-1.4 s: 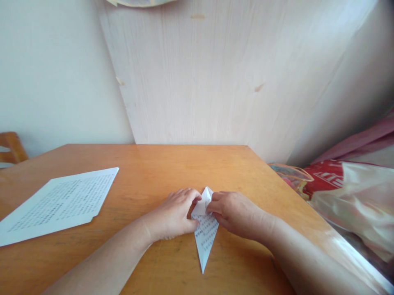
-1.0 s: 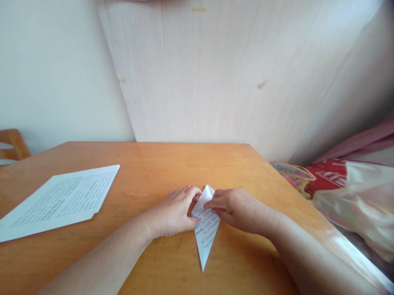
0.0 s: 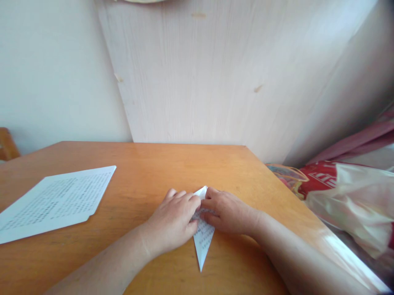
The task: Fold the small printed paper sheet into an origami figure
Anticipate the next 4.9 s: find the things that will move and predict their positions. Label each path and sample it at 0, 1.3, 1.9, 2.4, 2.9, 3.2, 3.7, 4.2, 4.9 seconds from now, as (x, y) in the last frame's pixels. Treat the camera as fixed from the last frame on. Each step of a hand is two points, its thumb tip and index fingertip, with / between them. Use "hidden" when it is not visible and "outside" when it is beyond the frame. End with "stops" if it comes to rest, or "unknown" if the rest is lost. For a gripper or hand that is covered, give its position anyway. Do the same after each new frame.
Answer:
folded printed origami paper: (203, 225) (201, 212) (197, 213) stops
left hand: (196, 221)/(197, 215) (191, 207)/(192, 214) (189, 212)/(197, 209) (190, 232)/(198, 204) (191, 230)/(197, 204) (185, 226)/(197, 204) (187, 226)/(198, 208) (188, 225)/(197, 208) (193, 223)/(197, 209)
right hand: (205, 215)/(198, 212) (223, 216)/(215, 209) (213, 205)/(200, 206) (216, 209)/(205, 210) (215, 212)/(207, 216) (215, 213)/(206, 214) (211, 217)/(205, 215) (205, 228)/(206, 224) (203, 216)/(208, 220)

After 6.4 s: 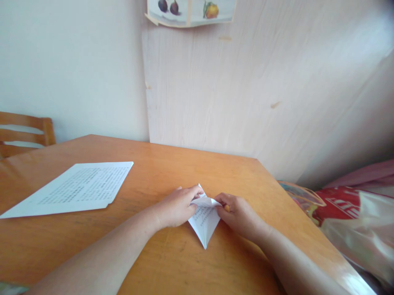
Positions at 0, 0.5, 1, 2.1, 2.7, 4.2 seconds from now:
left hand: (195, 205)/(205, 200) (194, 201)/(202, 199) (195, 200)/(200, 200) (202, 197)/(195, 207) (203, 197)/(194, 207) (207, 196)/(212, 197)
right hand: (220, 208)/(215, 209) (220, 199)/(218, 203) (214, 199)/(218, 205) (219, 207)/(219, 213) (216, 207)/(216, 210) (214, 208)/(215, 209)

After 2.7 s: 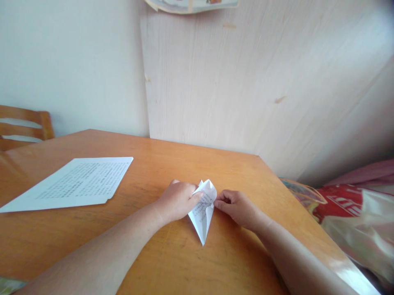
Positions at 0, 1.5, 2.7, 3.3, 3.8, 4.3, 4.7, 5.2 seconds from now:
left hand: (204, 193)/(195, 203) (208, 193)/(213, 194) (212, 186)/(209, 191) (180, 201)/(184, 200) (186, 204)/(189, 205) (187, 204)/(191, 203) (193, 203)/(192, 201) (191, 202)/(191, 195)

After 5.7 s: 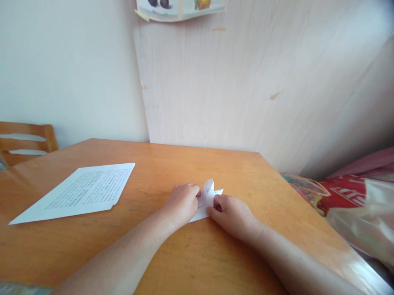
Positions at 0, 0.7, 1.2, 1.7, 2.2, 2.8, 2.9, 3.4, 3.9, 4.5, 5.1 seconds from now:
left hand: (196, 198)/(199, 201) (203, 201)/(203, 202) (206, 203)/(205, 202) (205, 204)/(206, 204) (205, 204)/(206, 203) (206, 203)/(206, 204) (206, 202)/(207, 203) (202, 205)/(205, 199) (202, 208)/(203, 194) (192, 203)/(197, 201) (187, 215)/(190, 209)
right hand: (213, 210)/(219, 215) (217, 186)/(219, 190) (223, 191)/(219, 191) (230, 187)/(232, 194) (231, 194)/(228, 194) (228, 189)/(221, 187) (221, 197)/(210, 190) (219, 213)/(206, 192) (213, 222)/(202, 200) (208, 225)/(203, 200) (207, 225)/(204, 201)

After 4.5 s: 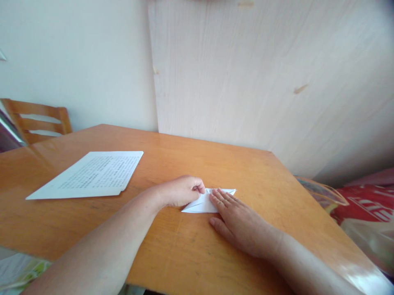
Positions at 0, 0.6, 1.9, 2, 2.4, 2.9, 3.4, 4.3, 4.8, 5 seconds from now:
folded printed origami paper: (207, 202) (207, 202) (212, 201) (213, 201) (214, 200) (213, 203) (213, 202) (211, 204) (210, 210) (208, 212)
left hand: (199, 197)/(204, 196) (194, 208)/(196, 203) (206, 206)/(214, 199) (209, 206)/(216, 196) (214, 213)/(213, 204) (206, 198)/(210, 202) (210, 199)/(212, 203) (211, 198)/(218, 193) (208, 203)/(220, 181) (207, 205)/(218, 175)
right hand: (215, 221)/(211, 196) (214, 221)/(211, 196) (210, 218)/(206, 196) (210, 218)/(206, 195) (228, 192)/(219, 193) (226, 203)/(230, 218) (233, 209)/(227, 211) (231, 196)/(222, 195) (223, 197)/(220, 193) (217, 199)/(214, 195)

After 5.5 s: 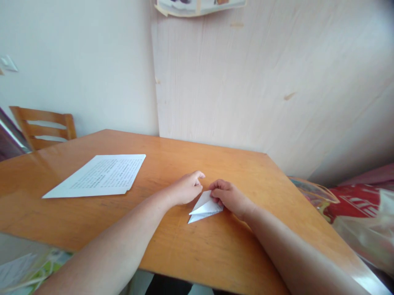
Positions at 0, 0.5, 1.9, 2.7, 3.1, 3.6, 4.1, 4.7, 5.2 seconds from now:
folded printed origami paper: (207, 206) (207, 206) (211, 198) (213, 202) stops
left hand: (201, 189)/(205, 180) (204, 195)/(203, 190) (209, 190)/(210, 189) (207, 190)/(210, 191) (210, 189)/(209, 192) (210, 190)/(208, 191) (202, 188)/(205, 189) (205, 198)/(211, 195) (206, 200)/(213, 198)
right hand: (214, 196)/(210, 192) (213, 197)/(209, 192) (215, 190)/(218, 176) (220, 195)/(215, 185) (220, 198)/(213, 187) (220, 202)/(212, 189) (223, 211)/(213, 202) (222, 201)/(215, 200) (226, 202)/(225, 198)

